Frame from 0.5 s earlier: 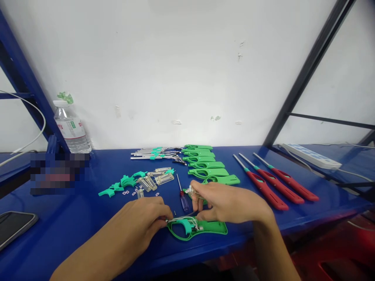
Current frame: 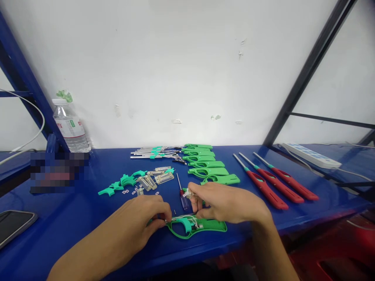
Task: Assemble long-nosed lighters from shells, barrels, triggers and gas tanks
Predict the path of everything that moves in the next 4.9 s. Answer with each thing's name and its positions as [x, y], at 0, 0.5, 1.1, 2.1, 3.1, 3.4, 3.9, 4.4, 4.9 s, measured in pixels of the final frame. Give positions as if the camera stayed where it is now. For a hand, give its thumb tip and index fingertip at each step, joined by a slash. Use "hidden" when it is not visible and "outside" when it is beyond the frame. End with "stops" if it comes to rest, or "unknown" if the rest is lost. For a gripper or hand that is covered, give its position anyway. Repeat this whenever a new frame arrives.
clear gas tank: [192, 194] [191, 196] [193, 197] [198, 197] [198, 196] [199, 197] [199, 198] [199, 198] [200, 201]
left hand: [161, 219]/[169, 227] [160, 220]/[168, 226] [178, 209]/[186, 212] [179, 196]/[184, 199] [180, 197]/[184, 202] [179, 199]/[184, 204] [180, 199]/[185, 204] [180, 200]/[185, 205] [182, 201]/[185, 208]
right hand: [201, 218]/[197, 209] [200, 212]/[198, 209] [189, 212]/[193, 209] [191, 203]/[206, 211] [191, 202]/[204, 210] [192, 202]/[201, 211] [192, 204]/[201, 211] [192, 205]/[204, 212] [193, 208]/[201, 215]

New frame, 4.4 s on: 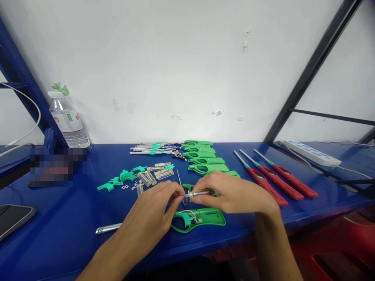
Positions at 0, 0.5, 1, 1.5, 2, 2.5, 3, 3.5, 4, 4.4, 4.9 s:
clear gas tank: [199, 194] [200, 197] [200, 198] [199, 196] [200, 196] [200, 197] [200, 198] [201, 200] stops
left hand: [180, 196]/[185, 201] [182, 197]/[185, 204] [181, 198]/[185, 205] [181, 197]/[185, 202] [181, 197]/[183, 204] [182, 197]/[184, 205] [183, 198]/[185, 207] [183, 200]/[187, 208] [155, 214]/[160, 220] [156, 214]/[161, 226] [159, 213]/[166, 227]
right hand: [192, 201]/[204, 208] [193, 204]/[201, 211] [194, 205]/[206, 212] [195, 204]/[201, 210] [194, 204]/[201, 209] [194, 205]/[199, 211] [194, 206]/[203, 211] [195, 209]/[207, 214] [194, 210]/[201, 213] [198, 223]/[207, 210] [197, 223]/[207, 210]

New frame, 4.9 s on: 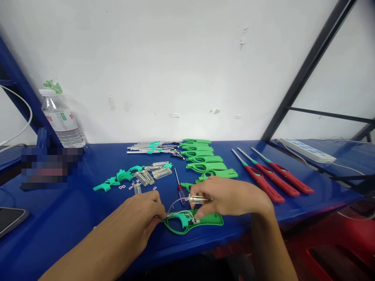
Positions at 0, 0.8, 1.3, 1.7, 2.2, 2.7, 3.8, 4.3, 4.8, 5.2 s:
clear gas tank: [200, 200] [202, 203] [202, 203] [202, 202] [202, 203] [201, 200] [198, 200] [198, 201] [195, 207] [195, 214]
green lighter body with barrel and trigger: [182, 221] [183, 217] [182, 215] [183, 215] [182, 215] [183, 215] [176, 217] [177, 216] [173, 220] [174, 222]
left hand: [157, 213]/[163, 226] [165, 221]/[172, 219] [164, 222]/[174, 217] [164, 220]/[173, 217] [168, 224]/[177, 219] [177, 223]/[179, 219] [167, 227]/[169, 221] [167, 225]/[171, 218] [162, 227]/[168, 219] [160, 230]/[168, 220]
right hand: [195, 222]/[204, 208] [196, 210]/[199, 208] [197, 212]/[196, 205] [197, 213]/[201, 205] [198, 213]/[201, 204] [196, 209]/[197, 200] [197, 210]/[192, 203] [193, 208]/[193, 205] [192, 216]/[189, 212] [195, 217]/[191, 221]

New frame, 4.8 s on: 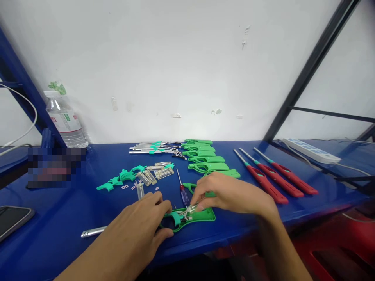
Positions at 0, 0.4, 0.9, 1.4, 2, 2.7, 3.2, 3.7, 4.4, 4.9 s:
clear gas tank: [197, 207] [198, 214] [198, 216] [197, 216] [204, 214] stops
green lighter body with barrel and trigger: [175, 219] [177, 222] [178, 224] [179, 221] [180, 220] hidden hidden hidden [182, 227] [182, 222]
left hand: [165, 227]/[170, 219] [163, 230]/[170, 220] [162, 229]/[185, 218] [170, 223]/[186, 226] [160, 229]/[186, 215] unknown
right hand: [194, 216]/[192, 212] [198, 217]/[193, 221] [199, 215]/[199, 224] [199, 215]/[196, 224] [218, 186]/[214, 194] [219, 198]/[215, 190] [221, 198]/[217, 191] [222, 198]/[218, 192] [223, 196]/[220, 190] [225, 196]/[226, 189]

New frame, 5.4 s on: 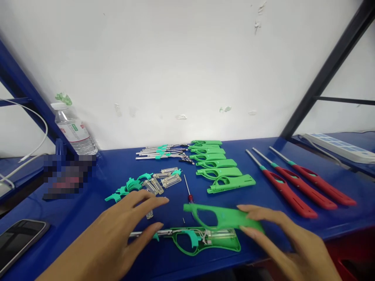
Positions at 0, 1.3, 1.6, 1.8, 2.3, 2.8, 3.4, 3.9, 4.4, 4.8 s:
green lighter body with barrel and trigger: [192, 238] [192, 241] [192, 240] [193, 240] [204, 237] [212, 228] [211, 229] [208, 234] [204, 238] [202, 239]
green half-shell cover: [224, 217] [205, 239] [205, 238] [205, 237] [216, 235] [224, 228] [222, 230] [218, 234] [214, 238] [213, 237]
left hand: [161, 225]/[164, 200] [164, 231]/[169, 242] [164, 231]/[169, 241] [163, 235]/[169, 242] [174, 233]/[182, 235] [163, 218]/[169, 218] [168, 217]/[174, 215] [158, 224]/[163, 229] [166, 243]/[175, 229] [167, 231]/[174, 236]
right hand: [247, 228]/[248, 218] [225, 247]/[212, 234] [221, 243]/[209, 234] [221, 245]/[211, 235] [221, 243]/[210, 219] [232, 239]/[220, 212] [231, 241]/[219, 214] [228, 242]/[217, 217] [214, 253]/[209, 222] [205, 250]/[199, 229]

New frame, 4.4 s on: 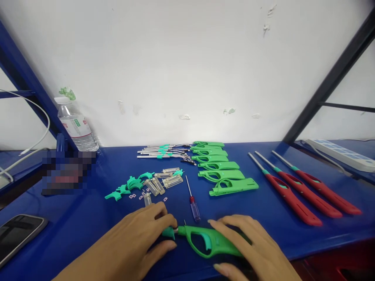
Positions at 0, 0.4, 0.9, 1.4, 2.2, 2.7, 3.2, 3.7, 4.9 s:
green half-shell cover: [217, 241] [215, 241] [215, 239] [217, 236] [216, 236] [217, 235] [217, 235] [232, 235] [237, 272]
left hand: [166, 244]/[175, 230] [168, 232]/[174, 237] [169, 227]/[172, 239] [169, 230]/[173, 240] [174, 229]/[179, 242] [167, 240]/[189, 238] [172, 236]/[194, 240] [173, 245]/[192, 234] [171, 253]/[194, 232]
right hand: [217, 257]/[211, 224] [207, 254]/[201, 231] [208, 254]/[205, 228] [212, 250]/[207, 225] [212, 249]/[208, 225] [213, 249]/[208, 226] [212, 250]/[208, 227] [228, 250]/[220, 220] [238, 254]/[211, 238]

